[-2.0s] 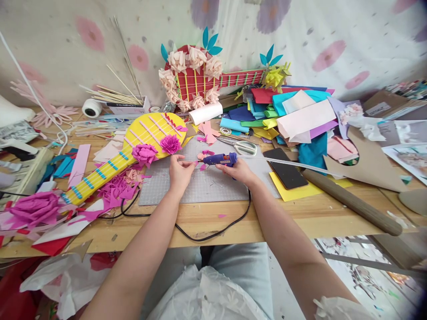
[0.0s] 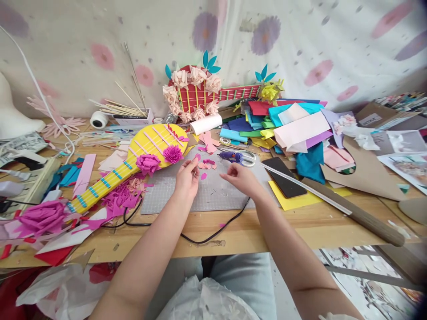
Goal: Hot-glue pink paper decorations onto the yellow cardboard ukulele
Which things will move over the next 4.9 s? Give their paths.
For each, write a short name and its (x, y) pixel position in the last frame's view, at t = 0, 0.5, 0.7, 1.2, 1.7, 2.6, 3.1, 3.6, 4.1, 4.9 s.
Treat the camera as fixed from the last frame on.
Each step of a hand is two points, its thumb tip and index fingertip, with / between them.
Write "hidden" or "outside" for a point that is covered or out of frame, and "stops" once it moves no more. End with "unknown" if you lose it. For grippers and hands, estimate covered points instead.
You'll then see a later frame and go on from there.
small pink paper petal: (198, 156) (193, 154) (193, 154) (199, 157) (199, 160) (198, 161) (187, 166) (175, 171) (170, 169) (170, 168)
left hand: (196, 159)/(190, 162) (194, 158)/(190, 161) (193, 157)/(190, 159) (153, 155)/(140, 138) unknown
right hand: (219, 174)/(229, 175) (194, 157)/(197, 158) (193, 155)/(195, 158) (199, 154)/(203, 157) (200, 159)/(205, 157) (199, 159)/(206, 158) (188, 164)/(194, 163) (178, 171)/(181, 166) (172, 171)/(176, 165) (172, 172)/(175, 165)

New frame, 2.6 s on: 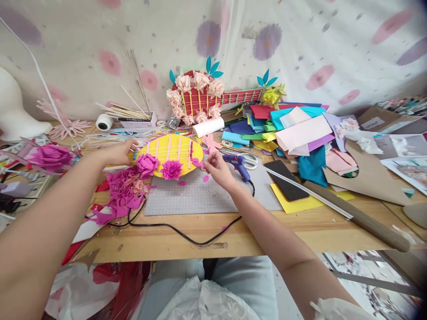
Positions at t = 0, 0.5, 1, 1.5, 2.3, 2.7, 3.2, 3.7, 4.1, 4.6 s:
small pink paper petal: (201, 164) (191, 168) (179, 173) (174, 171) (174, 170) (174, 168) hidden hidden hidden hidden
left hand: (130, 164)/(138, 144) (167, 162)/(167, 144) (172, 171)/(174, 150) (169, 170)/(172, 151) (170, 171)/(170, 151) (170, 171)/(170, 153) (173, 174)/(172, 151) (169, 174)/(173, 153) (172, 174)/(175, 153) (167, 176)/(179, 156)
right hand: (202, 161)/(209, 161) (191, 166)/(197, 165) (181, 173)/(185, 168) (175, 173)/(179, 167) (176, 174)/(179, 167) (175, 173)/(178, 166) (175, 169)/(178, 166) (178, 166)/(177, 166) (178, 166)/(178, 166) (198, 167)/(200, 167)

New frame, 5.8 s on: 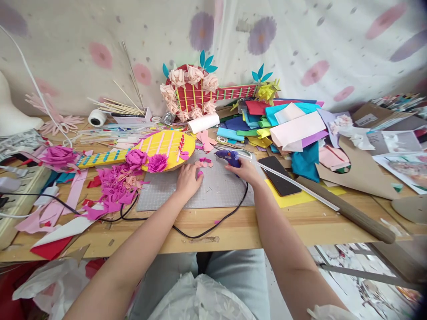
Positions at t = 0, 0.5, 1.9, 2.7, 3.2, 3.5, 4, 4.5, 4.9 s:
blue hot glue gun: (230, 157) (234, 154) (230, 155) (228, 157) (223, 165) stops
right hand: (225, 166)/(231, 165) (228, 160)/(230, 163) (224, 161)/(225, 164) (223, 163)/(225, 166) (218, 172)/(221, 171) stops

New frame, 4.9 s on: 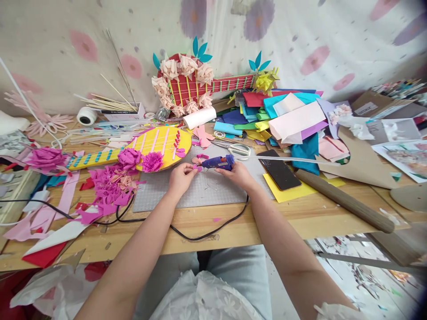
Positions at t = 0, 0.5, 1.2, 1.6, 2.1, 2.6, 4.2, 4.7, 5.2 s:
blue hot glue gun: (220, 163) (224, 150) stops
small pink paper petal: (195, 167) (195, 161) (201, 155) (203, 152) (199, 162) (184, 152) hidden hidden hidden
left hand: (198, 170)/(196, 170) (197, 163)/(196, 162) (201, 155)/(200, 155) (198, 158)/(198, 155) (193, 175)/(194, 174) (166, 162)/(159, 136) (155, 159)/(151, 140) (167, 164)/(157, 137) (168, 163)/(155, 133)
right hand: (215, 170)/(217, 166) (219, 154)/(224, 155) (203, 159)/(206, 160) (203, 151)/(206, 157) (197, 162)/(201, 167) (181, 151)/(190, 149) (161, 159)/(163, 151) (165, 156)/(165, 151) (164, 156)/(163, 152)

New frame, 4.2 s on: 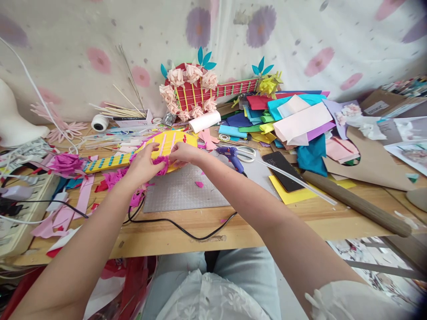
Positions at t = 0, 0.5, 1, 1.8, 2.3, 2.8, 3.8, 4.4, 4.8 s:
left hand: (164, 162)/(160, 144) (175, 167)/(166, 141) (176, 166)/(164, 138) (167, 162)/(164, 139) (199, 181)/(206, 174) (206, 172)/(202, 171) (204, 172)/(201, 173) (204, 171)/(202, 170) (207, 172)/(202, 167)
right hand: (169, 162)/(171, 155) (173, 159)/(173, 154) (172, 159)/(172, 156) (180, 158)/(181, 152) (216, 172)/(221, 177) (228, 164)/(234, 160) (228, 163)/(230, 162) (225, 159)/(227, 157) (225, 161)/(227, 159)

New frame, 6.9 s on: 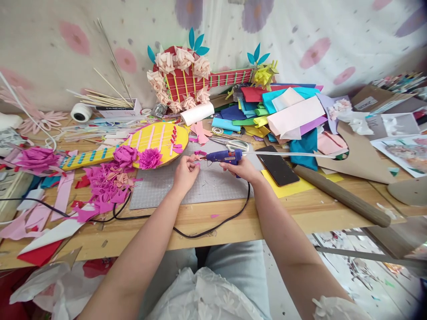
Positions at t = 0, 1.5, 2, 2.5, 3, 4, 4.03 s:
blue hot glue gun: (225, 157) (224, 158) (227, 146) (223, 147) stops
small pink paper petal: (197, 162) (198, 162) (198, 158) (201, 154) (198, 153) (192, 144) (191, 144)
left hand: (199, 165)/(193, 163) (200, 166)/(193, 163) (200, 161)/(197, 162) (203, 151)/(198, 153) (195, 153)/(191, 152) (132, 129)/(117, 117) (137, 131)/(122, 116)
right hand: (219, 163)/(222, 165) (217, 165)/(218, 164) (219, 150)/(225, 154) (215, 163)/(221, 163) (200, 149)/(203, 153) (189, 145)/(195, 147) (187, 145)/(194, 147)

